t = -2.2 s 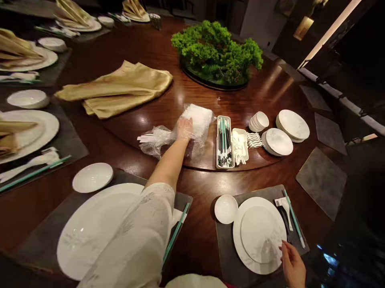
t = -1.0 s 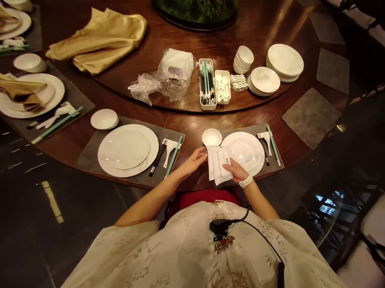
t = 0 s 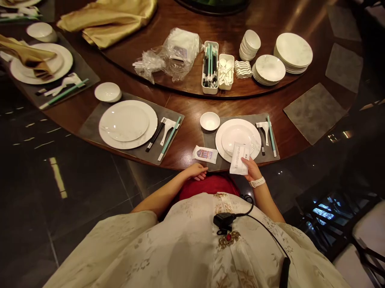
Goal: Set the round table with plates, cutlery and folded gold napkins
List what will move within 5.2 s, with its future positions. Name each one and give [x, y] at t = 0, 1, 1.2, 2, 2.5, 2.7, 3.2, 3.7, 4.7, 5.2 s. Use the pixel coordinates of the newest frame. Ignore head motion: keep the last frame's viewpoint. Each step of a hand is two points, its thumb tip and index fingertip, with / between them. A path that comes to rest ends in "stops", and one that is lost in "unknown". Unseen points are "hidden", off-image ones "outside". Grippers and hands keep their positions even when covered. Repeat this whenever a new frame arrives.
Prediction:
white wet wipe packet with purple print: [205, 154] [213, 157] stops
white wet wipe packet with purple print: [240, 158] [238, 152] [232, 148] [81, 123] [100, 127] [80, 123] [87, 125] stops
slim white toothpick sachet: hidden hidden hidden hidden hidden hidden hidden [113, 53] [131, 137] [159, 141]
slim white toothpick sachet: hidden hidden hidden hidden hidden hidden hidden [122, 60] [126, 121] [123, 128]
left hand: [207, 162]/[205, 165] [211, 156]/[207, 161] [213, 148]/[213, 153] [76, 126]/[70, 126] [94, 132]/[79, 133] [92, 108]/[84, 103] [140, 68]/[146, 66] [110, 60]/[116, 64] [115, 113]/[127, 115] [106, 127]/[116, 125]
right hand: [241, 158]/[240, 152] [236, 153]/[231, 151] [223, 154]/[218, 153] [145, 146]/[147, 151] [148, 137]/[151, 140] [153, 134]/[156, 137] [174, 131]/[177, 135] [155, 114]/[158, 122] [134, 142]/[144, 143] [158, 146]/[163, 146]

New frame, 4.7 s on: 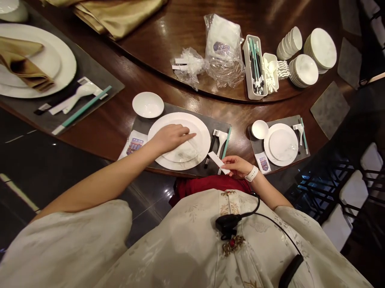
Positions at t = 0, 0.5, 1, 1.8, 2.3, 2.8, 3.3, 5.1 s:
slim white toothpick sachet: [219, 162] [214, 155] stops
slim white toothpick sachet: [192, 142] [186, 148] [201, 152] [289, 179] [292, 143] [287, 142] [287, 141] hidden
left hand: [188, 137]/[194, 136] [175, 151]/[181, 147] [201, 165]/[201, 162] [287, 175]/[290, 170] [293, 153]/[292, 152] [297, 144]/[294, 144] [302, 148]/[297, 148] [218, 164]/[215, 161]
right hand: [221, 166]/[220, 163] [210, 159]/[216, 158] [213, 161]/[217, 161] [299, 186]/[291, 183] [295, 148]/[293, 149] [291, 147]/[290, 149] [296, 150]/[295, 149] unknown

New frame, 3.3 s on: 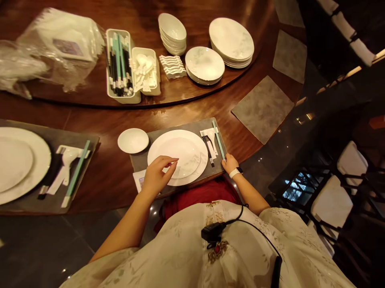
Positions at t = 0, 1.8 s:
left hand: [176, 163]/[178, 161] outside

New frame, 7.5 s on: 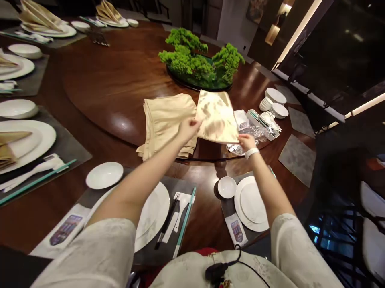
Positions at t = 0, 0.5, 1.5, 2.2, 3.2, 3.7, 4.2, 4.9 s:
gold satin napkin: [217, 118] [212, 134] [212, 130] [211, 135] [212, 132] [211, 143] [210, 144] [212, 146]
left hand: [203, 123]/[197, 126] [195, 150]/[194, 148] [195, 149]/[195, 142] [191, 159]/[193, 158] [192, 146]/[195, 142] [194, 157]/[192, 154] [197, 154]/[190, 146] [193, 156]/[196, 153]
right hand: [234, 138]/[239, 138] [219, 155]/[224, 151] [227, 154]/[226, 146] [226, 160]/[227, 160] [227, 149]/[225, 149] [227, 158]/[228, 157] [227, 156]/[228, 151] [228, 155]/[226, 156]

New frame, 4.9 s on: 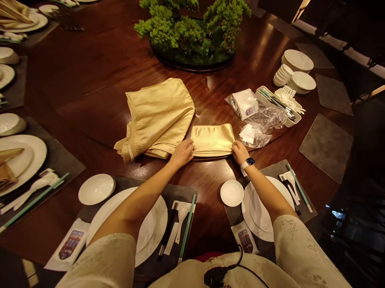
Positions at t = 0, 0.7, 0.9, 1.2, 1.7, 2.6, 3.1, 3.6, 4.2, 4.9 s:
gold satin napkin: [212, 141] [212, 141] [212, 140] [212, 141] [209, 145] [205, 157] [195, 152] [199, 151] [200, 154] [210, 149]
left hand: [191, 155]/[194, 150] [195, 146]/[193, 140] [197, 148]/[201, 147] [200, 153]/[200, 150] [192, 144]/[196, 137] [206, 150]/[209, 145] unknown
right hand: [233, 149]/[230, 151] [231, 143]/[230, 142] [226, 145]/[224, 147] [227, 151]/[224, 147] [224, 144]/[222, 140] [217, 156]/[215, 156] [201, 144]/[204, 147] [206, 146]/[210, 146] [202, 147]/[200, 143] [217, 157]/[213, 148]

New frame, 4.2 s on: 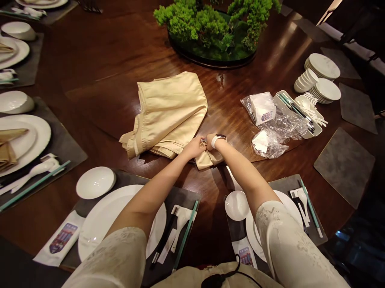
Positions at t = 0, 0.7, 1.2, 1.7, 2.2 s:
gold satin napkin: [208, 156] [219, 153] [221, 149] [220, 148] [219, 147]
left hand: [207, 148]/[206, 141] [212, 165]/[218, 163] [218, 151]/[215, 154] [213, 144]/[209, 144] [214, 144]/[211, 138]
right hand: [211, 149]/[209, 145] [225, 163]/[221, 152] [229, 152]/[228, 151] [224, 162]/[220, 156] [222, 156]/[219, 154]

